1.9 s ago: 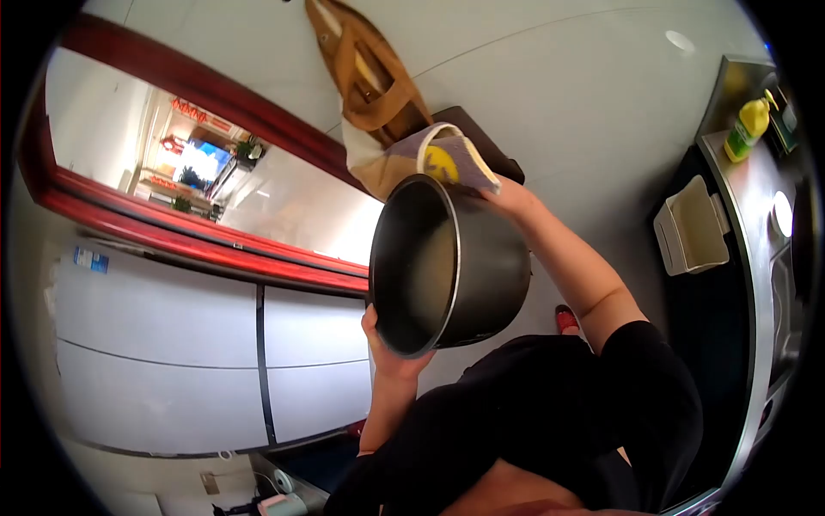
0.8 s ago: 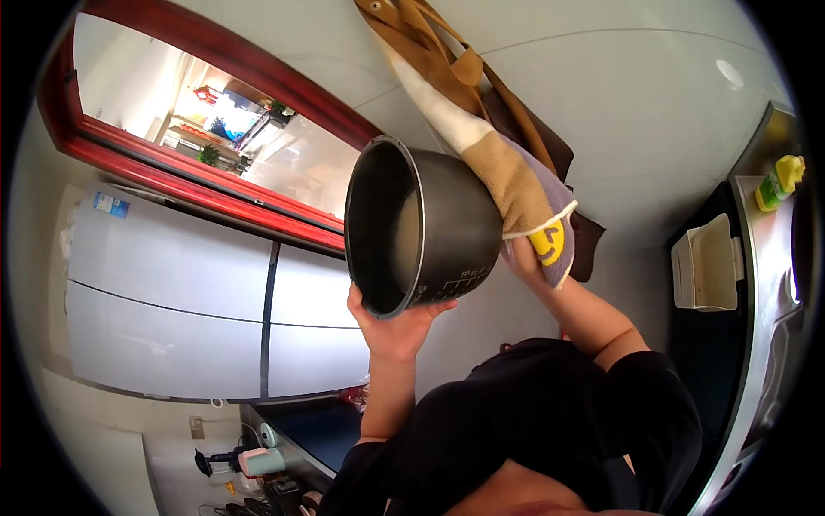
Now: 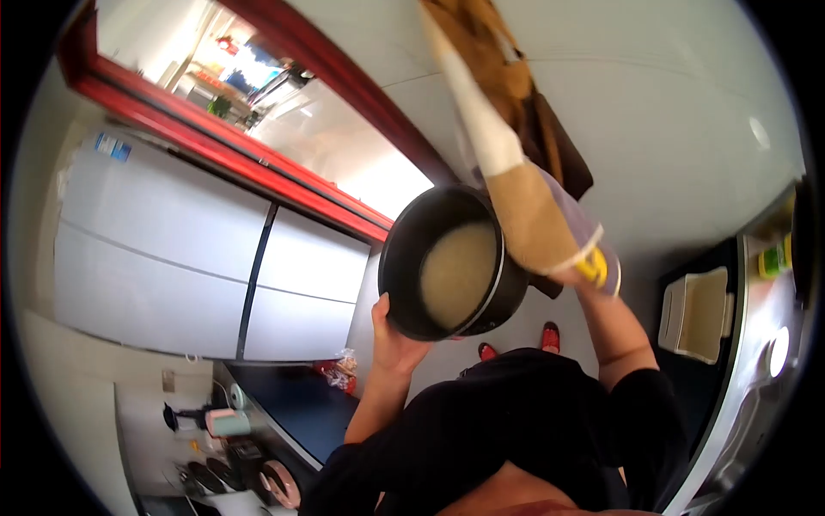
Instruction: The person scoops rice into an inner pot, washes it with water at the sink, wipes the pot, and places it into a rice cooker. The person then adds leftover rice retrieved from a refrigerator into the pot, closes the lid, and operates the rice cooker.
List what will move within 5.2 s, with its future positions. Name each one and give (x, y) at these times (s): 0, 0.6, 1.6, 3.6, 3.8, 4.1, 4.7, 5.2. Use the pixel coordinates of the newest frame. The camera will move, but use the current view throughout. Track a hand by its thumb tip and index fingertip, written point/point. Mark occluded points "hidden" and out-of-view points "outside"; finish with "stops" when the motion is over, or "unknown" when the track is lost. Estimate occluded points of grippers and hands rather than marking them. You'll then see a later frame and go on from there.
black inner pot: (451, 263) (375, 285) (241, 405) (230, 459) stops
purple, tan and white towel: (531, 206) (499, 155) hidden hidden hidden hidden hidden hidden
upper right refrigerator door: (168, 219) (168, 219) (168, 219) (168, 219) (168, 219) (184, 246) (171, 236) (219, 167)
left hand: (386, 292)/(429, 271) (351, 323)/(376, 302) (245, 426)/(255, 422) (214, 461)/(217, 467) (208, 425)/(208, 425) (215, 360)/(215, 358) (218, 317)/(218, 315) (213, 267)/(213, 265)
right hand: (517, 233)/(518, 189) (479, 266)/(476, 257) (235, 384)/(235, 377) (247, 409)/(250, 408) (268, 324)/(270, 323) (255, 259)/(257, 267) (263, 255)/(265, 268) (311, 214)/(316, 212)

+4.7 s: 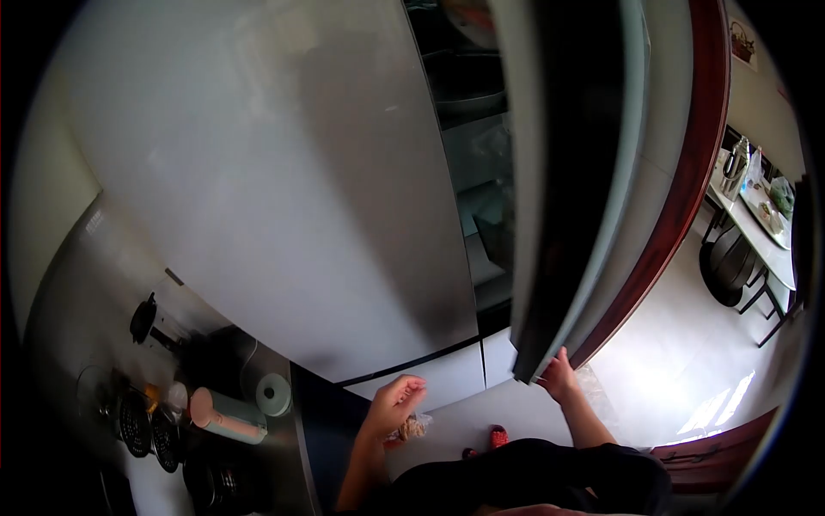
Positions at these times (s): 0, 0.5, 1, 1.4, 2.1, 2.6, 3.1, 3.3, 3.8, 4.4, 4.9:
upper right refrigerator door: (567, 181) (689, 205) (675, 182) (667, 185) (664, 222) (538, 292) (444, 353) (444, 353) hidden hidden hidden
white patterned bowl: hidden (538, 84) (526, 86) (530, 82) (492, 404) outside (300, 503) (291, 476) (200, 509) (173, 482) (167, 482)
clear plastic bowl cover: hidden (538, 76) (531, 77) (535, 77) (491, 403) outside (302, 501) (291, 474) (192, 492) (191, 501) (185, 503)
lump of leftover rice: hidden hidden hidden (523, 82) (482, 401) (411, 500) (340, 486) (330, 461) (238, 504) (211, 492) (193, 483)
left hand: (426, 392)/(426, 384) (522, 314)/(519, 301) (517, 76)/(517, 88) (529, 94)/(517, 91) (478, 427)/(464, 396) outside/(374, 511) (316, 512)/(304, 498) (296, 492)/(284, 479) outside (199, 489)/(184, 474) (187, 490)/(171, 491)
right hand: (562, 346)/(538, 354) (648, 368)/(644, 361) (668, 319)/(662, 318) (673, 309)/(666, 310) (603, 370)/(591, 371) (527, 327)/(517, 334) (455, 371)/(452, 383) (316, 434)/(314, 449) (194, 464)/(196, 473) (205, 499)/(204, 499) (217, 514)/outside

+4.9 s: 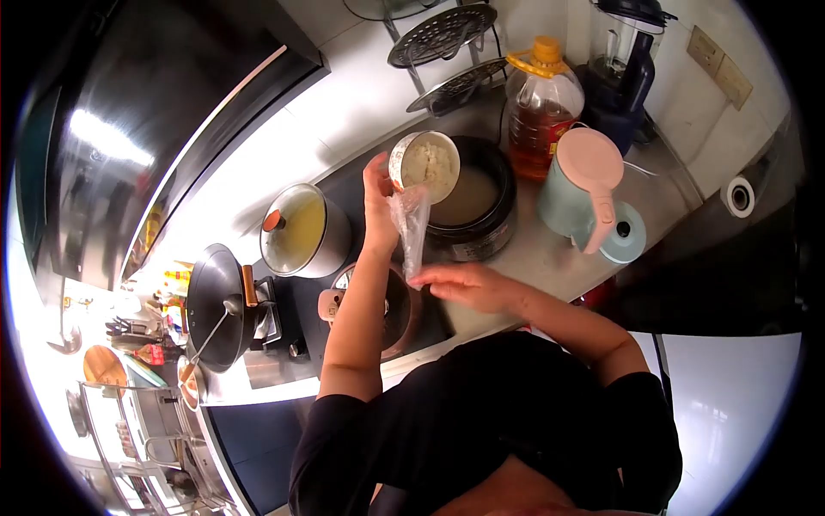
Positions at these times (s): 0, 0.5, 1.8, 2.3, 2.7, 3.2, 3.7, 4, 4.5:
white patterned bowl: (424, 166) (427, 176) (435, 161) (382, 181) (355, 229) (291, 356) (304, 367) (322, 345) (330, 332)
clear plastic bowl cover: (411, 226) (422, 221) (430, 208) (383, 233) (355, 288) (313, 398) (317, 387) (328, 361) (332, 351)
lump of leftover rice: (431, 169) (433, 190) (455, 205) (455, 205) (455, 205) (455, 205) (455, 205) hidden hidden
pink and brown rice cooker lid: (387, 312) (387, 312) (387, 312) (387, 312) (387, 312) (370, 309) (384, 319) (415, 260) (447, 182)
left hand: (426, 190)/(391, 157) (433, 203)/(402, 167) (437, 199)/(411, 156) (383, 207)/(343, 188) (334, 260)/(336, 243) (293, 371)/(293, 356) (303, 377)/(303, 371) (318, 352)/(316, 337) (322, 347)/(304, 328)
right hand: (437, 283)/(421, 272) (458, 190)/(444, 163) (474, 188)/(474, 184) (448, 209)/(442, 205) (454, 183)/(451, 174) (385, 307)/(375, 293) (357, 325)/(351, 314) (392, 266)/(389, 250) (431, 173)/(431, 158)

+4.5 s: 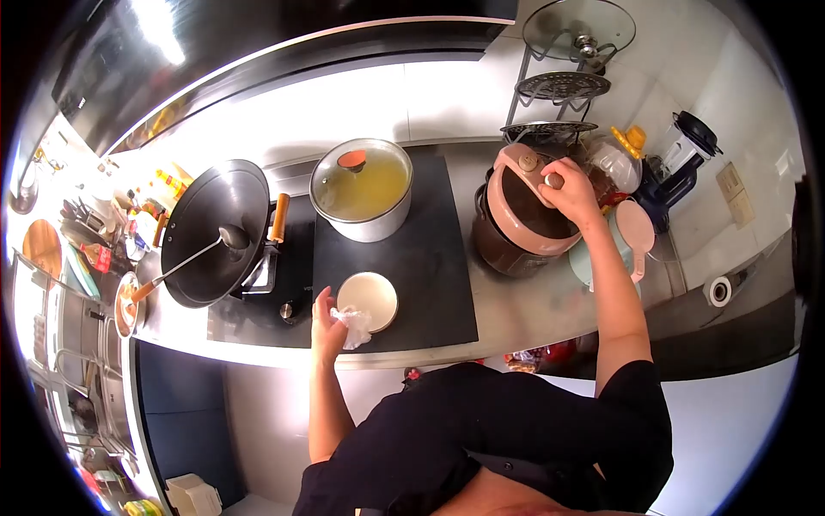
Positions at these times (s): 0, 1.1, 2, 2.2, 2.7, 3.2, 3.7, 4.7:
clear plastic bowl cover: (353, 324) (401, 300) (482, 271) (476, 274) (476, 269) (484, 239) stops
left hand: (344, 316)/(328, 288) (372, 298)/(383, 281) (462, 264)/(466, 253) (458, 269)/(460, 258) (455, 268)/(460, 251) (472, 212)/(492, 182) stops
right hand: (546, 186)/(550, 174) (533, 180)/(549, 174) (620, 78)/(628, 89) (607, 61)/(617, 73) (612, 62)/(623, 70) (588, 244)/(603, 216) (526, 276)/(572, 248) (525, 272)/(574, 249)

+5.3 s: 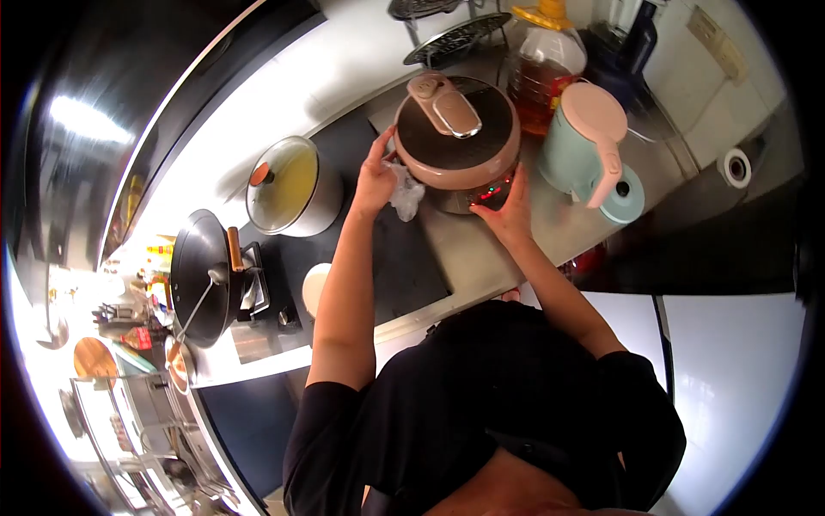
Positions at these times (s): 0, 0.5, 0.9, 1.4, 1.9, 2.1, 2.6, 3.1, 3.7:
white patterned bowl: (316, 289) (316, 289) (316, 289) (323, 299) (307, 436) (303, 455) (295, 490) outside outside
clear plastic bowl cover: (406, 192) (397, 191) (414, 288) (356, 308) (280, 417) (258, 432) (232, 460) (232, 482) (221, 499)
left hand: (392, 172)/(396, 127) (380, 185)/(370, 161) (403, 308)/(388, 295) (324, 326)/(314, 314) (321, 446)/(315, 436) (317, 462)/(318, 456) (309, 491)/(318, 490) outside outside
right hand: (475, 206)/(523, 162) (512, 217)/(520, 193) (429, 266)/(423, 264) (368, 303)/(362, 293) (278, 407)/(272, 405) (252, 421)/(249, 421) (225, 452)/(225, 454) (227, 476)/(227, 477) (216, 495)/(217, 496)

